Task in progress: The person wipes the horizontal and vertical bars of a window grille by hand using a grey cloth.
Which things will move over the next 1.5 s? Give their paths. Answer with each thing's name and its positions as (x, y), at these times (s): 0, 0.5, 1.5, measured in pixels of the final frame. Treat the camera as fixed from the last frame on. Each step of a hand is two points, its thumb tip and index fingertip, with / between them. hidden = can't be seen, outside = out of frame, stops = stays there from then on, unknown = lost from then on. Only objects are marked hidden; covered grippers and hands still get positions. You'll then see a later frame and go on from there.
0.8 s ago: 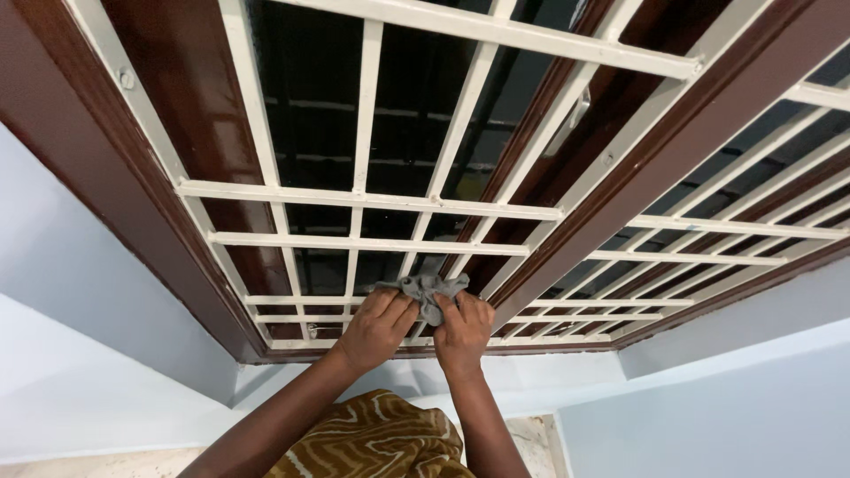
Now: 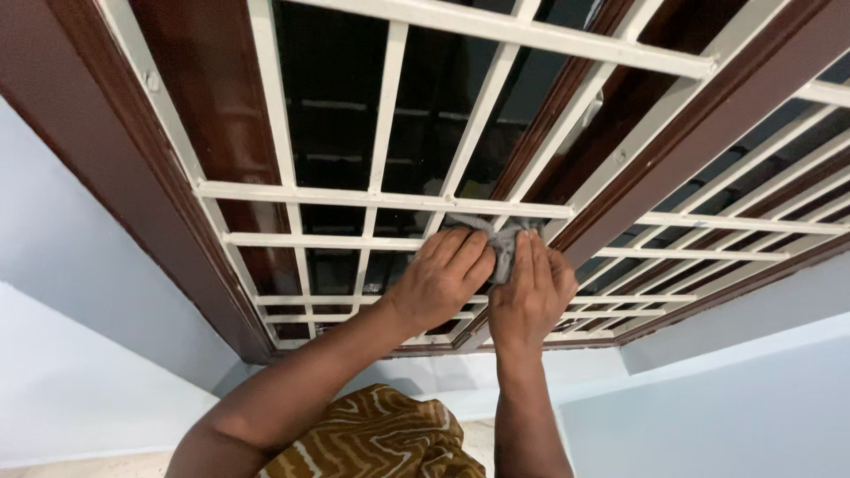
grey cloth: (499, 242) (463, 236) (336, 221)
left hand: (479, 268)/(489, 248) (434, 267)/(438, 256) (328, 248)/(333, 234)
right hand: (523, 276)/(526, 234) (474, 262)/(474, 240) (359, 247)/(352, 236)

